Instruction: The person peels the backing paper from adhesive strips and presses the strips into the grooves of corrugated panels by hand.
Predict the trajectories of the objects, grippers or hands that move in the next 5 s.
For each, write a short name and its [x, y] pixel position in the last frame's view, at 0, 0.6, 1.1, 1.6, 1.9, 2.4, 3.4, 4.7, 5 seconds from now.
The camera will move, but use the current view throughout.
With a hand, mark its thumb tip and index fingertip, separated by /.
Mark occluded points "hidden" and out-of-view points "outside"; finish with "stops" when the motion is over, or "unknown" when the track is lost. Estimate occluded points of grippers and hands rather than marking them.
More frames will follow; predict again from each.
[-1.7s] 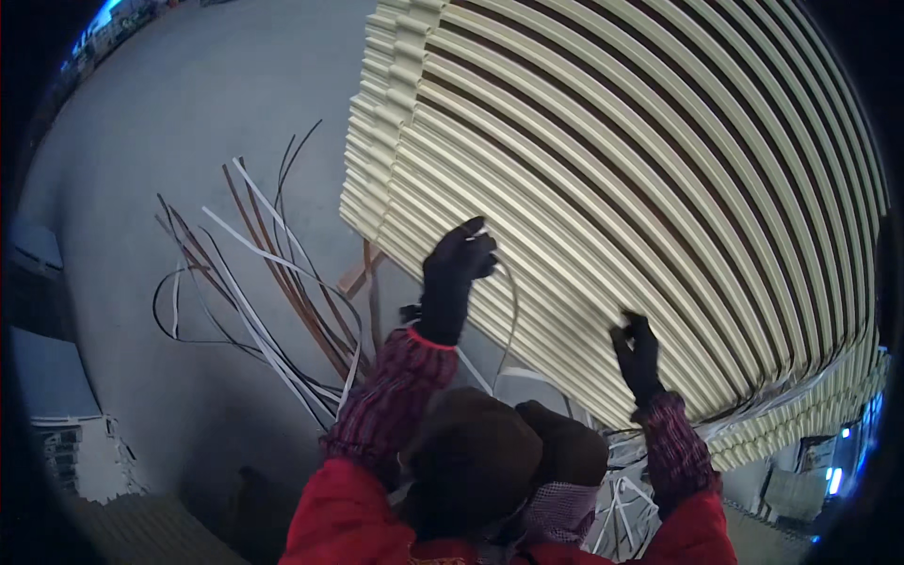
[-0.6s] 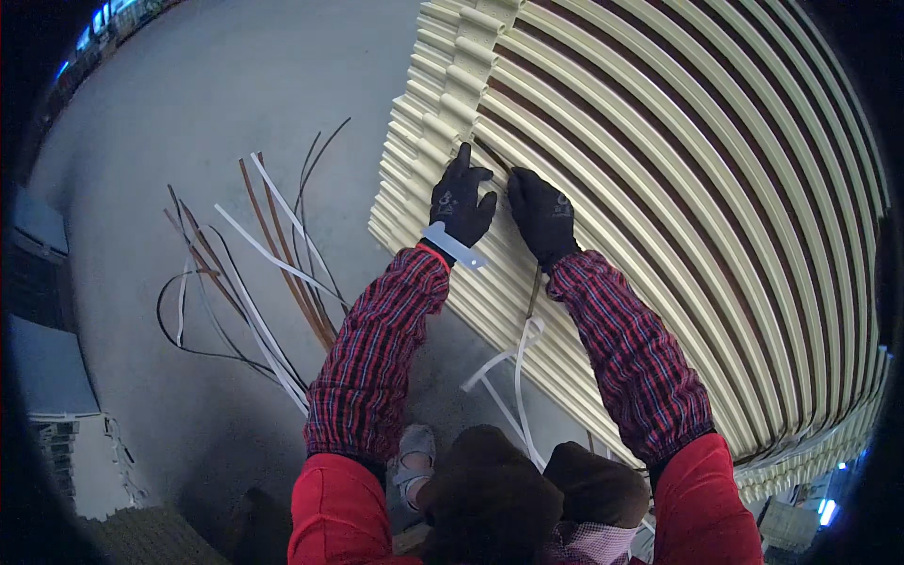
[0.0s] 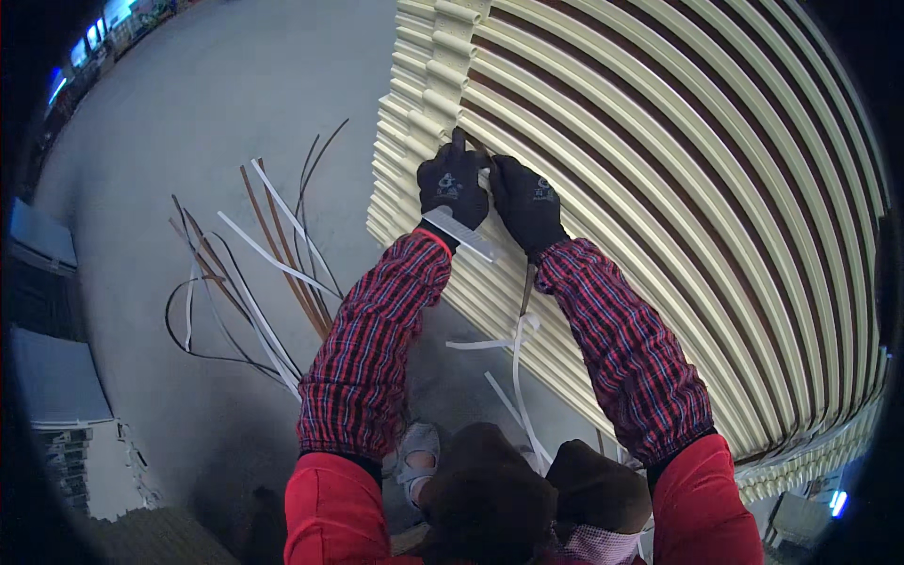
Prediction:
brown adhesive strip with white backing: [527, 294] [632, 294] [657, 324] [642, 335] [652, 317] [656, 329] [656, 446] [677, 350] [668, 338]
left hand: [480, 186]/[483, 160] [491, 166]/[456, 133] [656, 362]/[657, 315] [517, 196]/[493, 159] [532, 205]/[500, 164] [647, 324]/[624, 281] [657, 524]/[654, 522] [690, 452]/[717, 443] [682, 398]/[706, 402]
right hand: [496, 176]/[497, 156] [713, 395]/[711, 397] [714, 395]/[708, 407] [700, 444]/[707, 457] [716, 401]/[715, 415] [716, 400]/[714, 418] outside/[640, 564] [739, 435]/[738, 436] [742, 442]/[740, 441]

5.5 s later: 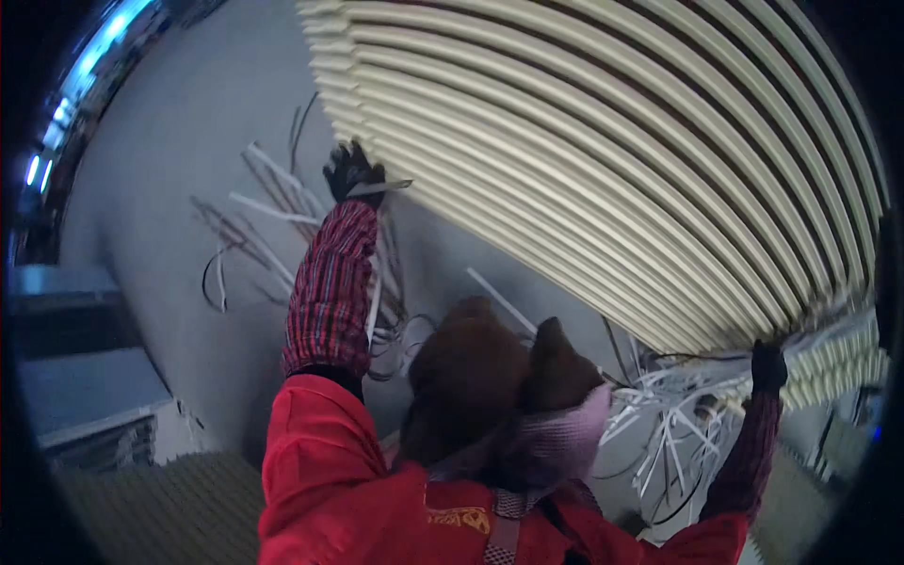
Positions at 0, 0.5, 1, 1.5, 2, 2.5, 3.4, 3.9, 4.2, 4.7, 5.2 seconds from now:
brown adhesive strip with white backing: [318, 222] [352, 252] [277, 236] [508, 241] [487, 284] [466, 265] [441, 266] [436, 263] [453, 260] [494, 239] [412, 218]
left hand: [374, 180]/[355, 154] [398, 335]/[394, 335] [407, 243]/[421, 246] [366, 206]/[376, 192] [500, 230]/[505, 222] [476, 221]/[482, 192] [470, 219]/[468, 183] [470, 230]/[470, 193] [478, 232]/[476, 201] [391, 199]/[402, 189] [392, 149]/[402, 140]
right hand: [752, 334]/[765, 335] [654, 319]/[660, 312] [503, 261]/[499, 242] [734, 326]/[742, 324] [602, 252]/[606, 212] [472, 195]/[489, 186] [475, 207]/[480, 196] [476, 206]/[476, 203] [492, 217]/[496, 214] [652, 306]/[668, 302] [438, 173]/[442, 139]

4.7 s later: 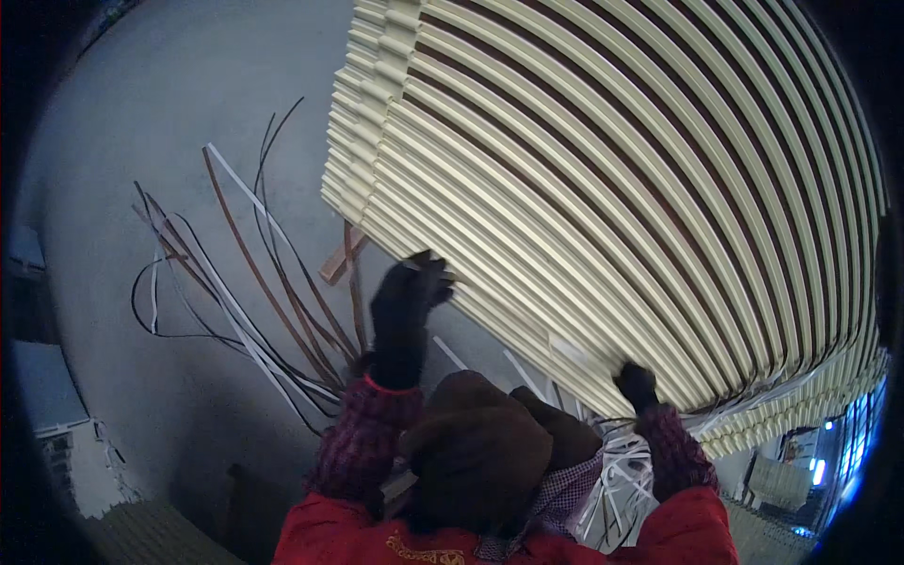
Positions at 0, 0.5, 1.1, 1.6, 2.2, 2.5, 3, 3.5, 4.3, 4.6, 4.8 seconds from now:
brown adhesive strip with white backing: [508, 322] [492, 312] [438, 246] [431, 247] [475, 219] [533, 243] [542, 259] [543, 369] [635, 358] [624, 323] [627, 319]
left hand: [436, 273]/[443, 262] [427, 210]/[432, 201] [397, 173]/[390, 146] [398, 158]/[394, 144] [388, 166]/[393, 138] [413, 148]/[387, 119] [599, 355]/[605, 309] [602, 355]/[578, 348] [610, 465]/[610, 434] [616, 451]/[616, 426] [624, 441]/[626, 419]
right hand: [612, 380]/[625, 377] [466, 247]/[474, 211] [410, 147]/[413, 140] [409, 143]/[413, 143] [502, 256]/[501, 227] [640, 340]/[641, 349] [636, 340]/[635, 354] [608, 561]/[610, 558] [659, 408]/[657, 398] [675, 383]/[669, 390] [678, 383]/[671, 393]

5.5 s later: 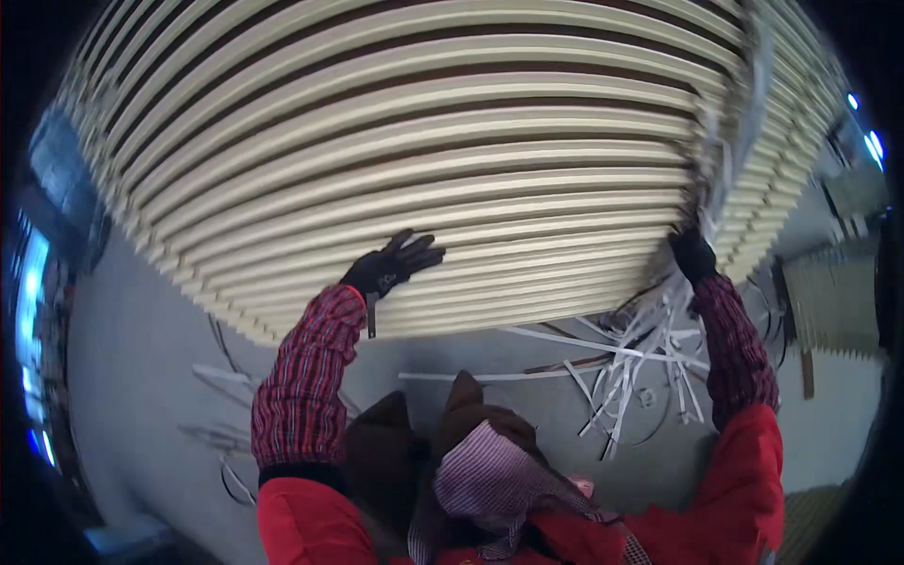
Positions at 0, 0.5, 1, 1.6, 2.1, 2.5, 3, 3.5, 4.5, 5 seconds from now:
brown adhesive strip with white backing: [337, 396] [337, 396] [337, 396] [344, 305] [424, 332] [486, 347] [416, 372] [399, 376] [355, 326] [324, 317]
left hand: [399, 260]/[438, 250] [294, 379]/[283, 378] [398, 380]/[401, 374] [369, 329]/[373, 315] [335, 369]/[328, 355] [342, 334]/[351, 316] [378, 353]/[352, 320] [367, 362]/[367, 335] [254, 335]/[259, 319] [257, 288]/[247, 285]
right hand: [670, 236]/[689, 215] [672, 245]/[683, 212] [480, 314]/[476, 298] [407, 357]/[398, 336] [725, 208]/[734, 206] [716, 274]/[722, 266] [344, 358]/[348, 347] [348, 359]/[346, 353] [279, 298]/[279, 289] [279, 275]/[283, 269]

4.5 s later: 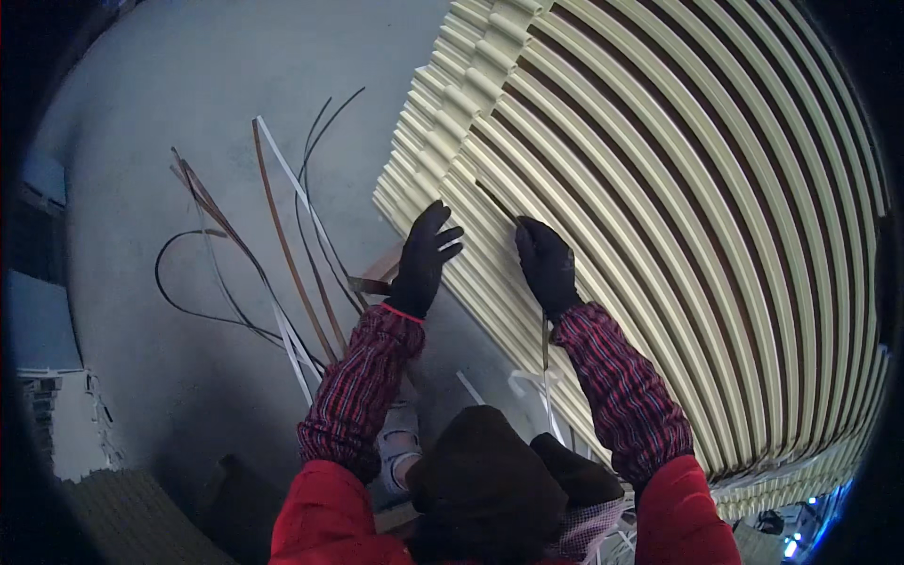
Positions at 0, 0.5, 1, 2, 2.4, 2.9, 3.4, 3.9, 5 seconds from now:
brown adhesive strip with white backing: [545, 339] [544, 307] [555, 315] [506, 302] [504, 300] [520, 272] [578, 307] [584, 318] [620, 446]
left hand: [437, 217]/[449, 205] [484, 181]/[476, 164] [491, 271]/[491, 260] [454, 213]/[464, 197] [453, 214]/[464, 198] [465, 210]/[475, 186] [496, 196]/[473, 163] [626, 409]/[632, 363] [607, 500]/[610, 493]
right hand: [521, 234]/[521, 222] [557, 226]/[554, 221] [546, 233]/[544, 226] [496, 200]/[501, 192] [493, 199]/[497, 190] [523, 272]/[528, 243] [658, 414]/[654, 424] [659, 414]/[651, 421] [637, 467]/[651, 448]

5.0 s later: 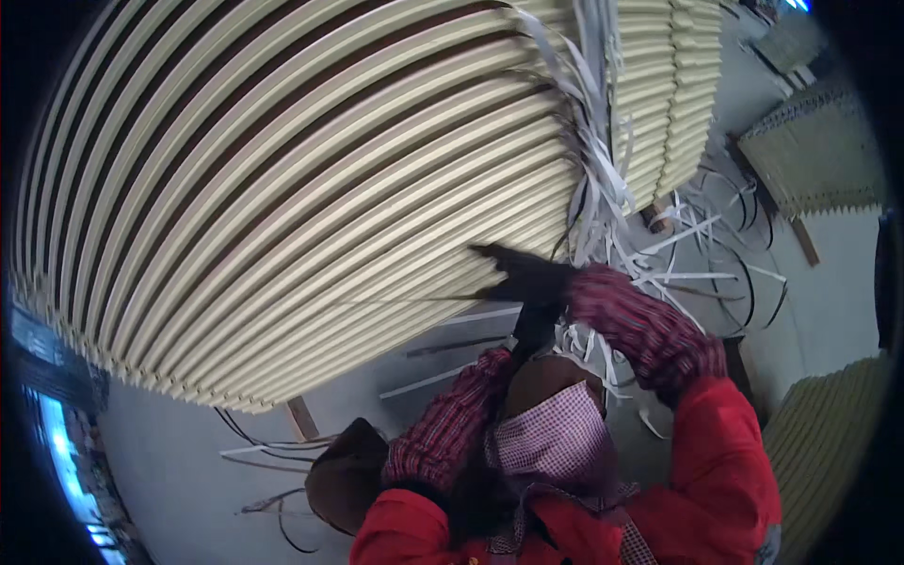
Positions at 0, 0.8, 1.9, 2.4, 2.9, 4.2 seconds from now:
brown adhesive strip with white backing: [466, 298] [422, 242] hidden hidden hidden hidden
dark brown adhesive strip: [290, 540] [290, 540] [290, 540] [290, 540] [295, 529] [276, 455]
left hand: [559, 311]/[557, 298] [524, 291]/[524, 273] [301, 427]/[285, 430] [406, 437]/[404, 433] [396, 439]/[394, 435] [315, 411]/[304, 403]
right hand: [501, 286]/[493, 251] [550, 187]/[566, 191] [607, 145]/[608, 124] [484, 302]/[483, 288] [379, 416]/[379, 406] [370, 398]/[364, 393]

